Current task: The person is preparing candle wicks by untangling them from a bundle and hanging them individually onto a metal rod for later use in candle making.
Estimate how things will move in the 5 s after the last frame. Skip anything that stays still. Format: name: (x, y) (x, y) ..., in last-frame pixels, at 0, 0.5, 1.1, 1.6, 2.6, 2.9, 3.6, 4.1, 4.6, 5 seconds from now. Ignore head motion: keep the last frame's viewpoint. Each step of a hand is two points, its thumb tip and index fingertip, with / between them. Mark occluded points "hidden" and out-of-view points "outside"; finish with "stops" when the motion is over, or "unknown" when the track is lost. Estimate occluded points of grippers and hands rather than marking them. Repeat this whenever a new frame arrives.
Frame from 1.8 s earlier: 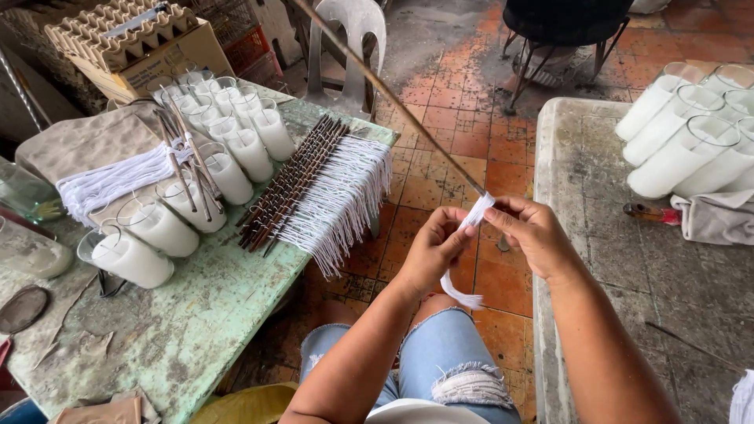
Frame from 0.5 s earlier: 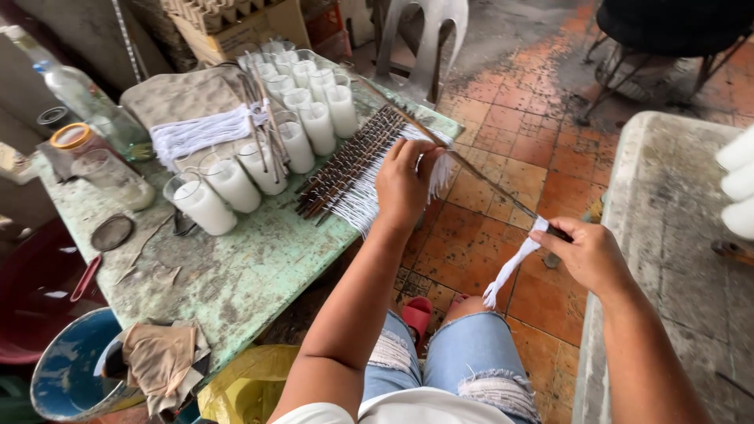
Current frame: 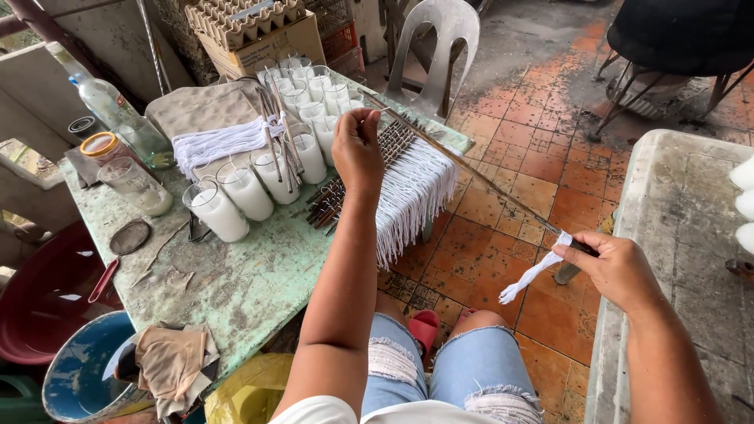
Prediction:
long thin brown rod: (469, 171) (503, 141) (494, 130) (471, 155) (485, 164) (494, 154) (483, 173) (478, 176) (509, 175) (503, 185)
small bundle of white wicks: (536, 270) (550, 273) (537, 261) (544, 270) (547, 278) (549, 277) (545, 281) (538, 281) (564, 287) (567, 288)
left hand: (374, 112)/(372, 120) (435, 253)/(437, 254) (561, 249)/(553, 241) (499, 191)/(501, 197) (430, 196)/(430, 194) (462, 278)/(460, 271) (445, 163)/(446, 169) (418, 153)/(420, 155) (427, 297)/(428, 296) (435, 166)/(450, 145)
right hand: (558, 251)/(555, 252) (585, 244)/(581, 239) (571, 240)/(570, 241) (557, 247)/(559, 252) (567, 254)/(562, 257) (569, 248)/(568, 251) (558, 255)/(559, 259) (558, 259)/(556, 261) (589, 262)/(586, 264) (582, 262)/(587, 259)

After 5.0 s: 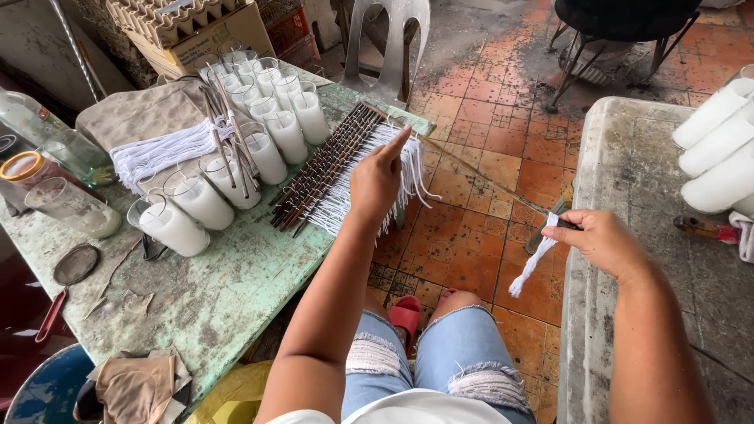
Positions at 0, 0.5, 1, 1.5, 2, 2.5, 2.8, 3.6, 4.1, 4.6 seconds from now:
long thin brown rod: (464, 164) (462, 171) (453, 142) (448, 132) (441, 145) (446, 158) (453, 142) (446, 146) (445, 152) (461, 141)
small bundle of white wicks: (534, 258) (523, 257) (507, 249) (503, 246) (502, 248) (507, 254) (510, 250) stops
left hand: (394, 151)/(406, 128) (406, 171)/(421, 142) (519, 236)/(518, 221) (515, 228)/(510, 225) (478, 194)/(476, 197) (394, 143)/(394, 145) (415, 193)/(419, 192) (505, 215)/(508, 216) (419, 149)/(422, 153) (422, 256)/(424, 256)
right hand: (545, 231)/(550, 228) (539, 234)/(539, 236) (529, 224)/(524, 225) (521, 219)/(521, 219) (516, 225)/(520, 228) (517, 230)/(517, 231) (532, 229)/(531, 228) (526, 231)/(528, 230) (524, 233)/(524, 232) (534, 228)/(534, 231)

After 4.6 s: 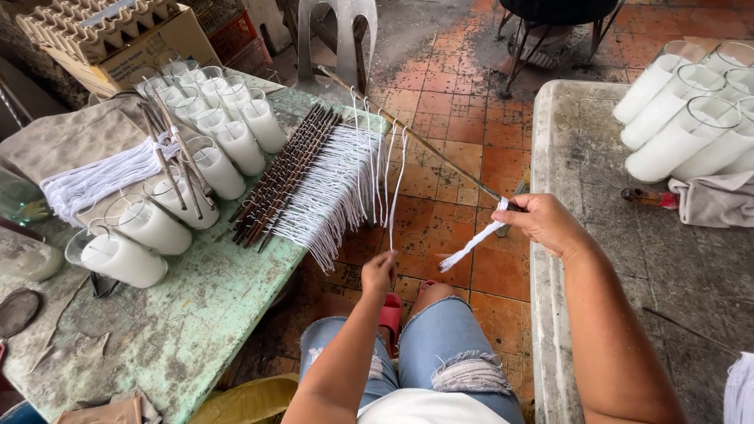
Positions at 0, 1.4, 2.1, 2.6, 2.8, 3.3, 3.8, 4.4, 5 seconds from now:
long thin brown rod: (417, 138) (408, 156) (404, 150) (404, 161) (406, 160) (404, 153) (403, 137) (401, 149) (414, 137)
small bundle of white wicks: (476, 239) (475, 247) (480, 225) (471, 249) (474, 247) (472, 226) (466, 237) (457, 248) (472, 238)
left hand: (395, 255)/(397, 255) (390, 180)/(396, 181) (488, 226)/(480, 206) (396, 166)/(401, 168) (412, 195)/(420, 197) (450, 225)/(457, 219) (472, 221)/(472, 219) (403, 179)/(408, 180) (405, 258)/(410, 266)
right hand: (497, 217)/(498, 219) (489, 221)/(488, 225) (491, 219)/(488, 223) (488, 222)/(486, 227) (489, 222)/(487, 225) (487, 221)/(486, 218) (481, 215)/(481, 216) (484, 220)/(485, 223) (494, 216)/(494, 218)

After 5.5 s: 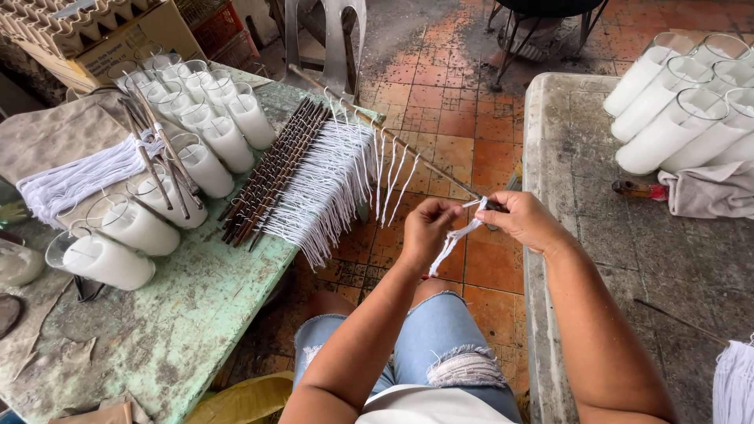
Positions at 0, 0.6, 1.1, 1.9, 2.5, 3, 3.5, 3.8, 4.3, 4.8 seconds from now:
long thin brown rod: (392, 137) (389, 149) (392, 140) (394, 128) (392, 117) (388, 117) (381, 121) (381, 117) (383, 119) (381, 149)
small bundle of white wicks: (456, 236) (452, 232) (455, 236) (466, 219) (469, 212) (469, 231) (470, 226) (469, 233) (463, 226) (466, 237)
left hand: (463, 208)/(461, 208) (406, 185)/(410, 189) (402, 219)/(406, 213) (470, 218)/(467, 215) (463, 217)/(456, 214) (469, 220)/(467, 220) (470, 218)/(463, 211) (473, 221)/(468, 222) (467, 216)/(462, 216) (431, 189)/(433, 193)

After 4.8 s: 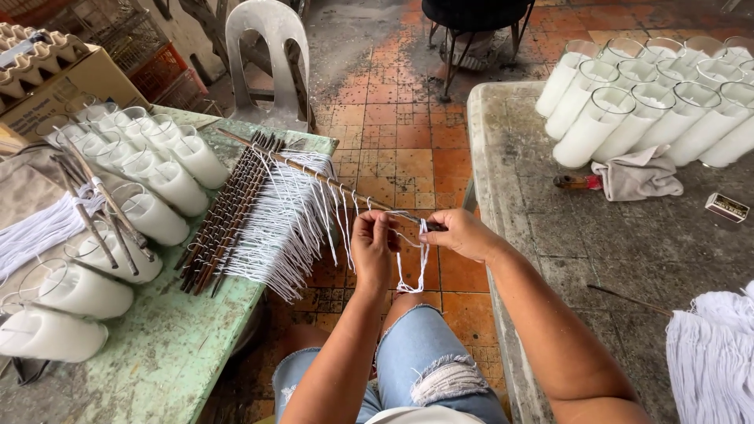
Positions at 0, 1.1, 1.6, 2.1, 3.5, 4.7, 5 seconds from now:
long thin brown rod: (328, 180) (353, 142) (345, 142) (331, 164) (342, 155) (336, 157) (351, 140)
small bundle of white wicks: (422, 254) (434, 241) (425, 247) (424, 250) (422, 250) (416, 243) (427, 247)
left hand: (381, 213)/(384, 217) (395, 252)/(396, 254) (422, 231)/(421, 231) (389, 208)/(395, 211) (389, 216)/(402, 193) (394, 225)/(397, 228) (369, 319)/(373, 321)
right hand: (415, 239)/(421, 237) (439, 221)/(439, 221) (431, 225)/(429, 222) (419, 233)/(424, 232) (433, 229)/(428, 231) (423, 230)/(425, 229) (434, 218)/(433, 220)

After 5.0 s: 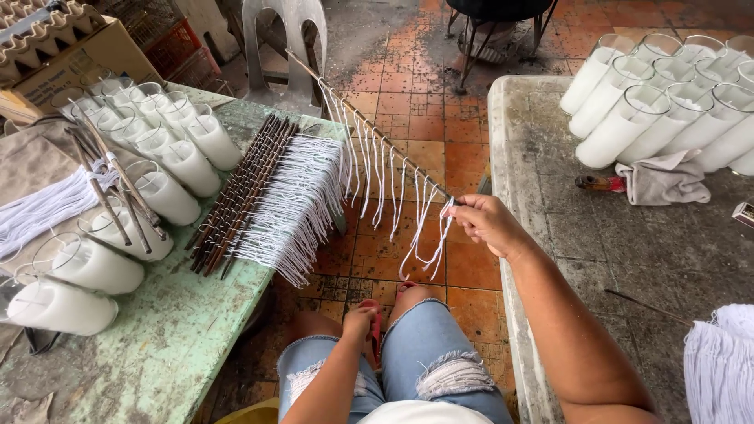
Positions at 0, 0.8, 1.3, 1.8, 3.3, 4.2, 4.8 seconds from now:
long thin brown rod: (370, 126) (350, 141) (364, 122) (360, 125) (337, 120) (346, 136) (343, 134)
small bundle of white wicks: (441, 240) (432, 232) (423, 224) (439, 213) (431, 225) (448, 225) (437, 221)
left hand: (375, 308)/(379, 311) (424, 212)/(427, 211) (380, 291)/(380, 292) (434, 211)/(435, 206) (419, 219)/(419, 216) (447, 236)/(449, 220) (428, 220)/(426, 212)
right hand: (450, 211)/(449, 213) (447, 217)/(443, 220) (461, 196)/(450, 196) (448, 209)/(445, 211) (440, 217)/(436, 216) (449, 209)/(439, 190) (447, 213)/(437, 196)

